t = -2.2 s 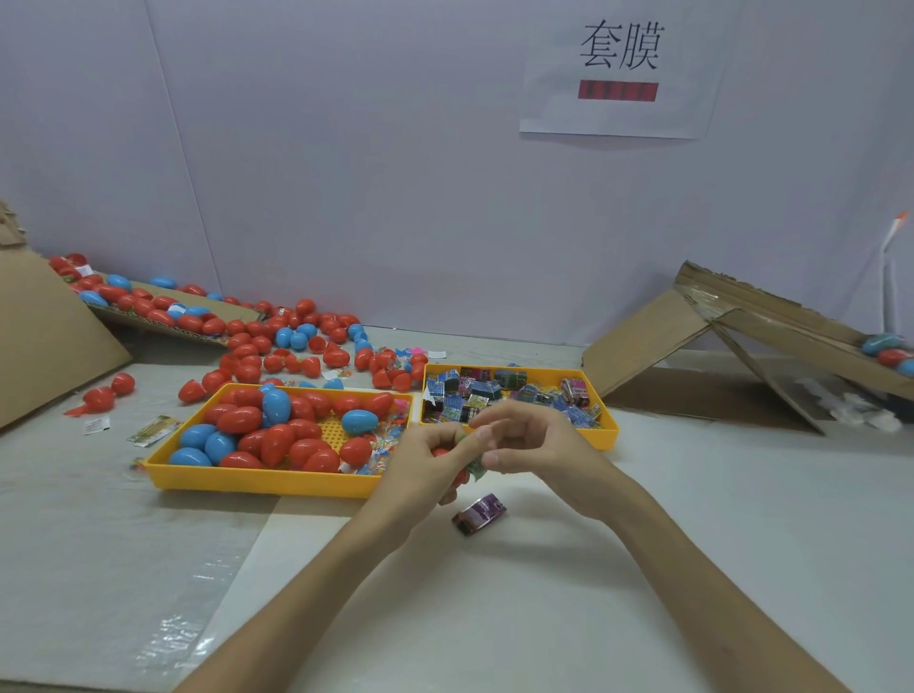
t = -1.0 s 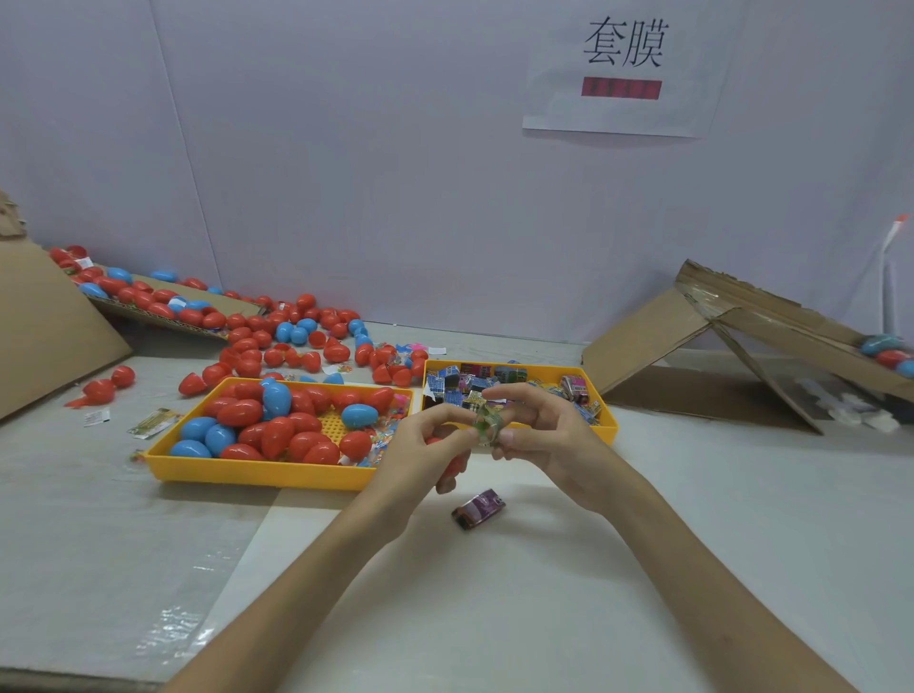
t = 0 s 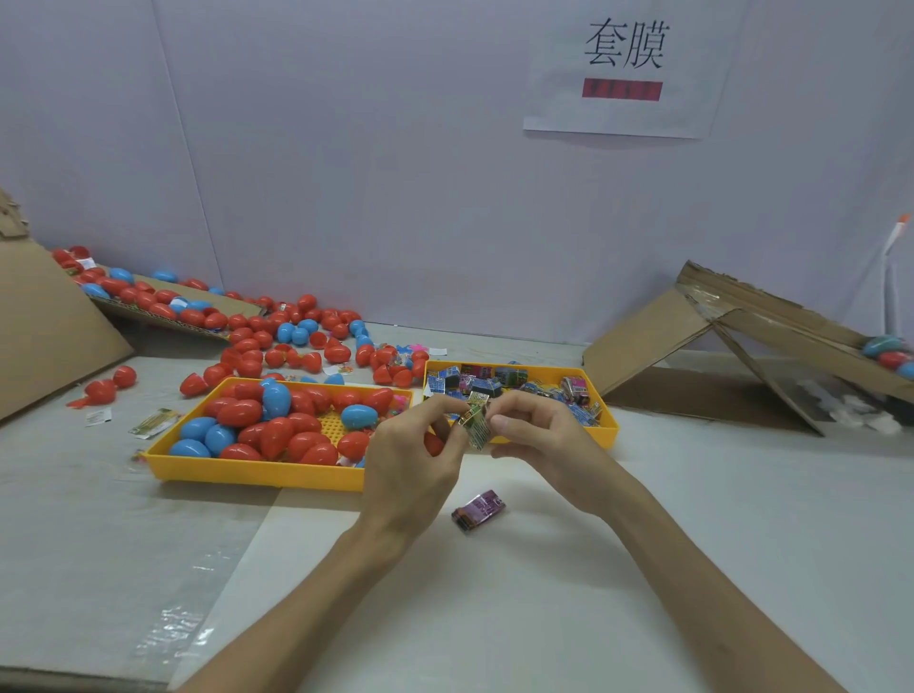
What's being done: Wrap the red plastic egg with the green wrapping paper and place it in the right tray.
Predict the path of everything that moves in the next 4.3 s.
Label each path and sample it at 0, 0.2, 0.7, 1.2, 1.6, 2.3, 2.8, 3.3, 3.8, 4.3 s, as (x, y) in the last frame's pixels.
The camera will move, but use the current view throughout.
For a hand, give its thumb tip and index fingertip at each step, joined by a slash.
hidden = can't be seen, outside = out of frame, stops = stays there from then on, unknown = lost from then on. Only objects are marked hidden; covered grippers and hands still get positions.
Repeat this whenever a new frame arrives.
red plastic egg: (433, 443) (433, 441) (441, 440) (460, 411) (456, 403) (460, 403) (467, 413) (461, 414) (465, 421) (466, 426)
green wrapper sleeve: (477, 421) (475, 422) (486, 430) (503, 412) (499, 399) (490, 404) (494, 408) (484, 412) (485, 418) (486, 423)
left hand: (462, 421)/(471, 408) (460, 418)/(469, 406) (471, 427)/(479, 417) (484, 421)/(465, 393) (471, 419)/(466, 379) (464, 403)/(460, 392) (480, 419)/(476, 394) (480, 422)/(470, 400) (485, 430)/(475, 410) (486, 436)/(478, 420)
right hand: (490, 422)/(485, 421) (489, 424)/(482, 423) (491, 429)/(484, 427) (514, 405)/(510, 399) (515, 405)/(503, 383) (511, 415)/(491, 397) (497, 414)/(495, 405) (486, 425)/(492, 416) stops

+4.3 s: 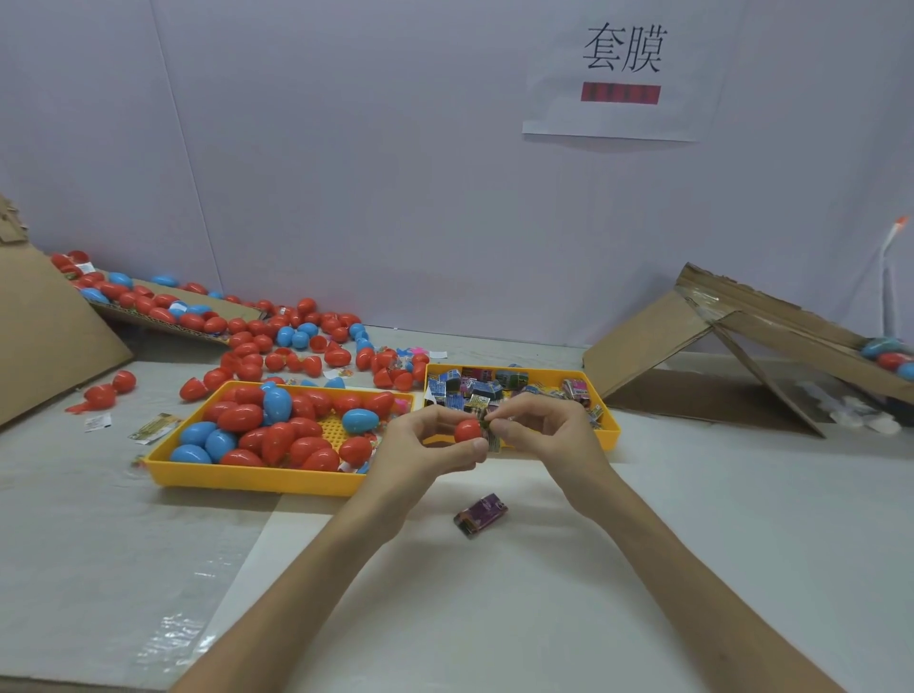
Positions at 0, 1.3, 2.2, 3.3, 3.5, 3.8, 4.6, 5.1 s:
green wrapper sleeve: (488, 427) (486, 429) (486, 426) (490, 421) (486, 411) (472, 406) (467, 410) (464, 409)
left hand: (489, 440)/(480, 424) (489, 441)/(479, 419) (476, 433)/(485, 412) (476, 421)/(479, 405) (474, 422)/(472, 411) (470, 419)/(464, 410) (468, 412)/(482, 419) (467, 413)/(479, 417)
right hand: (492, 424)/(488, 419) (488, 431)/(487, 423) (485, 431)/(484, 415) (477, 437)/(480, 392) (481, 426)/(496, 383) (477, 432)/(487, 406) (478, 433)/(479, 403) (477, 433)/(475, 398)

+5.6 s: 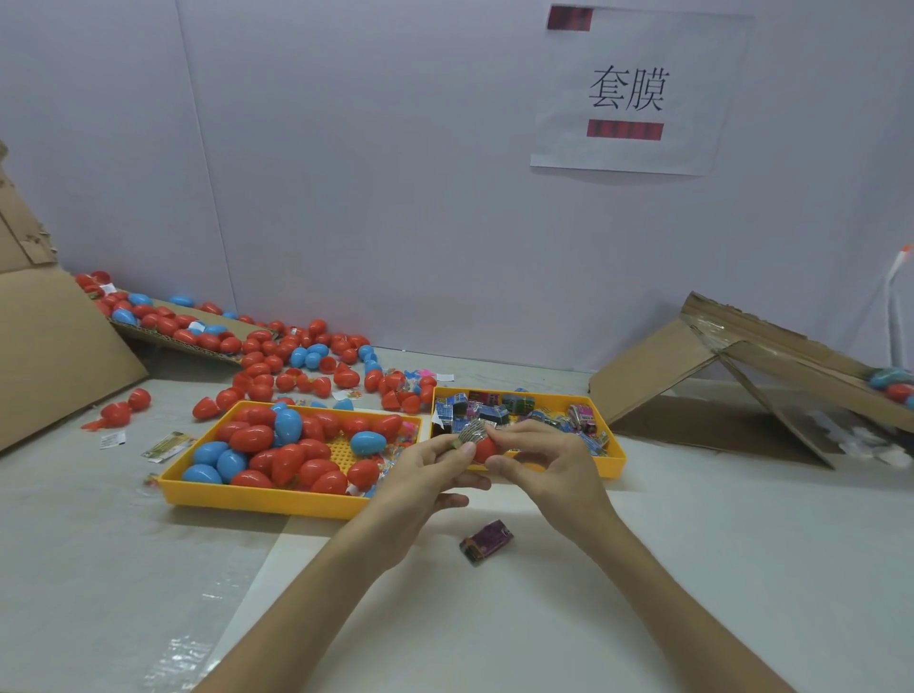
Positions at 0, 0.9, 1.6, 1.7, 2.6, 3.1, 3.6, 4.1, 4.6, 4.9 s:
green wrapper sleeve: (473, 434) (474, 434) (473, 434) (473, 434) (472, 432) (486, 445) (486, 443) (494, 452) (493, 456) (493, 459)
left hand: (476, 440)/(486, 441) (477, 442)/(489, 444) (478, 441)/(490, 445) (478, 442)/(491, 444) (479, 438)/(487, 437) (481, 440)/(481, 435) (487, 448)/(491, 423) (503, 461)/(500, 429) (503, 469)/(500, 435) (508, 474)/(502, 438)
right hand: (488, 460)/(485, 427) (489, 462)/(489, 435) (489, 459)/(485, 433) (490, 460)/(487, 434) (486, 454)/(484, 407) (494, 446)/(482, 426) (494, 444)/(483, 424) (503, 431)/(486, 428) (497, 432)/(485, 434) (502, 437)/(487, 445)

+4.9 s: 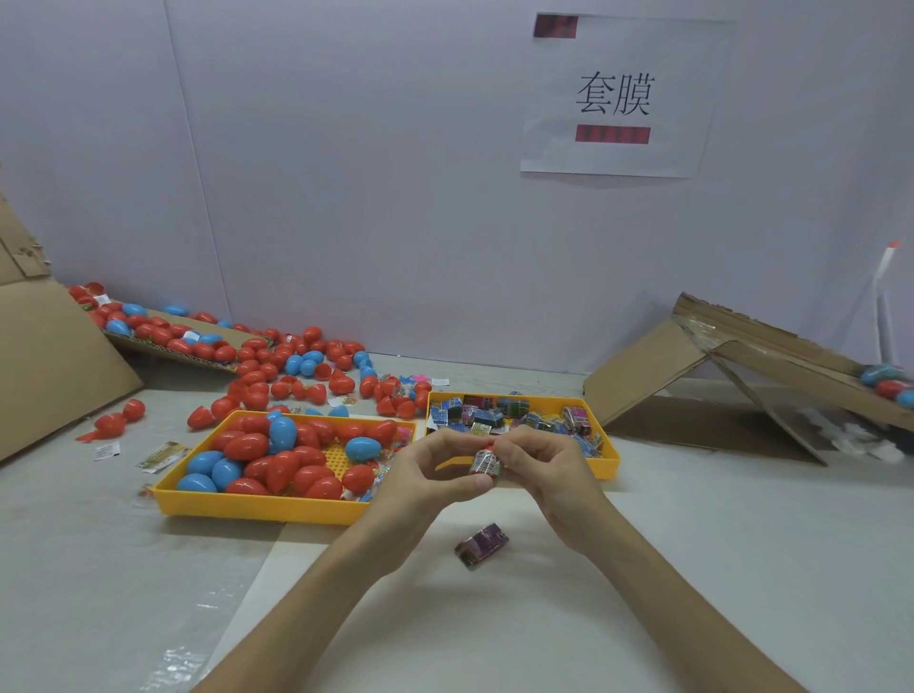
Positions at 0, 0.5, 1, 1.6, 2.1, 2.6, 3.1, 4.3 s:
red plastic egg: (487, 459) (487, 469) (477, 448) (477, 450) (473, 452) (474, 442) (472, 443) (467, 449)
green wrapper sleeve: (486, 463) (484, 470) (485, 443) (484, 449) (480, 451) (478, 441) (478, 440) (477, 448)
left hand: (501, 478)/(495, 442) (503, 488)/(491, 440) (487, 452)/(483, 429) (471, 439)/(485, 427) (465, 433)/(485, 428) (466, 433)/(473, 413) (471, 437)/(476, 413) (447, 426)/(494, 450)
right hand: (495, 441)/(481, 449) (479, 450)/(480, 457) (503, 428)/(486, 430) (497, 443)/(487, 439) (487, 458)/(483, 443) (488, 445)/(490, 432) (491, 451)/(491, 450) (482, 452)/(485, 443)

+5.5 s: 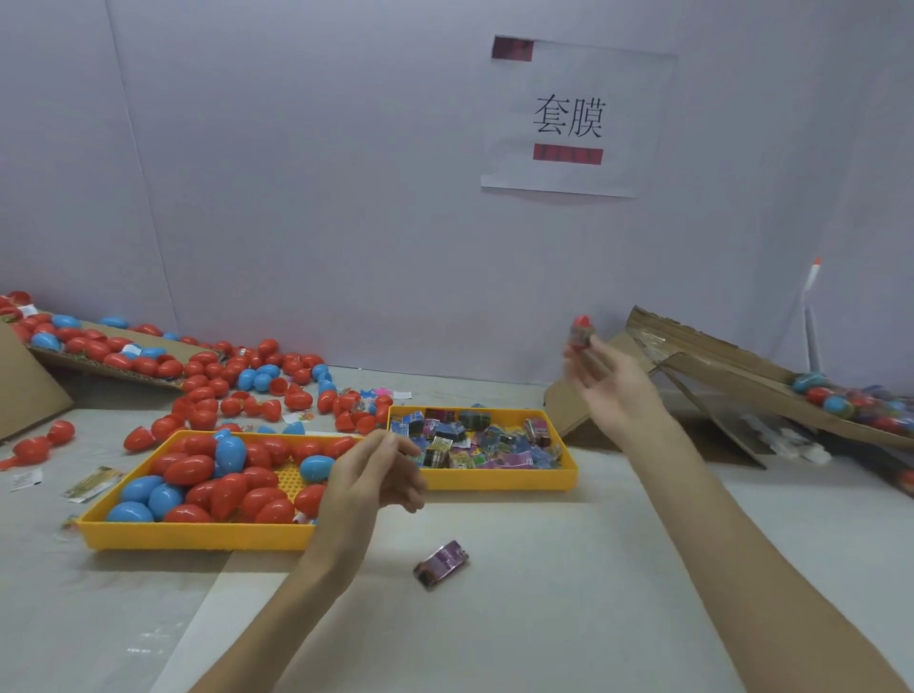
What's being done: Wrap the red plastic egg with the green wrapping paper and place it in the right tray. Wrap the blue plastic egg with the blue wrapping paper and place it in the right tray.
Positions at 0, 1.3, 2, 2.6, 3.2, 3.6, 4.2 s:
blue plastic egg: (318, 469) (343, 445) (424, 521) (424, 524) (429, 527) (417, 500) (414, 504)
bundle of purple and blue wrappers: (441, 564) (443, 528) (459, 521) (471, 530) (468, 525) (469, 501) (445, 486)
pink wrapper: hidden hidden hidden (464, 519) (469, 512) (470, 493) (458, 483)
left hand: (393, 437)/(415, 457) (356, 455)/(360, 431) (446, 519)/(445, 507) (447, 521)/(455, 498) (455, 525)/(455, 514) (449, 497)/(448, 494) (453, 493)/(450, 488)
right hand: (582, 343)/(572, 342) (453, 510)/(445, 516) (470, 504)/(459, 511) (472, 500)/(462, 507) (472, 501)/(463, 508) (478, 486)/(473, 491) (467, 475)/(466, 478)

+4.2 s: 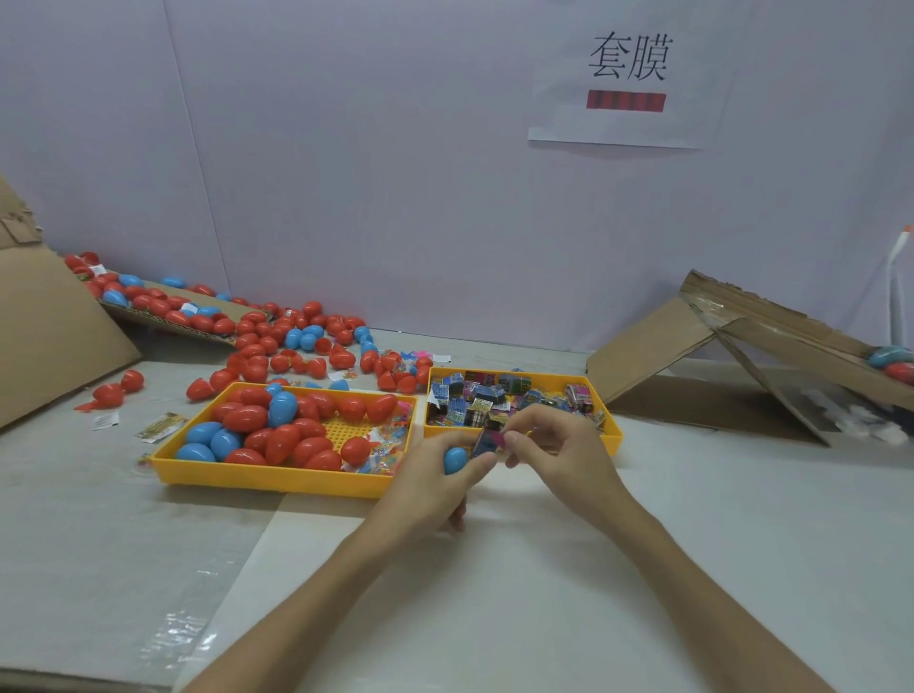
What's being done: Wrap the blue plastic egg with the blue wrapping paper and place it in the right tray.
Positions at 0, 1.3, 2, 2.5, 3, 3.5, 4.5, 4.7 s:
blue plastic egg: (456, 460) (450, 452) (458, 459) (464, 465) (482, 484) (476, 478) stops
bundle of purple and blue wrappers: (487, 444) (480, 428) (492, 440) (501, 447) (528, 469) (517, 469) (507, 465) (513, 470)
pink wrapper: (500, 442) (506, 477) (519, 496) stops
left hand: (494, 452)/(491, 447) (480, 438)/(478, 467) (489, 450)/(487, 473) (497, 455)/(496, 479) (520, 479)/(516, 506) (515, 472)/(513, 497) (505, 471)/(502, 493) (512, 478)/(503, 497)
right hand: (508, 435)/(507, 438) (515, 457)/(496, 460) (667, 501)/(660, 491) (676, 519)/(672, 515) (532, 449)/(536, 434) (530, 449)/(528, 440) (514, 454)/(519, 440) (518, 460)/(524, 448)

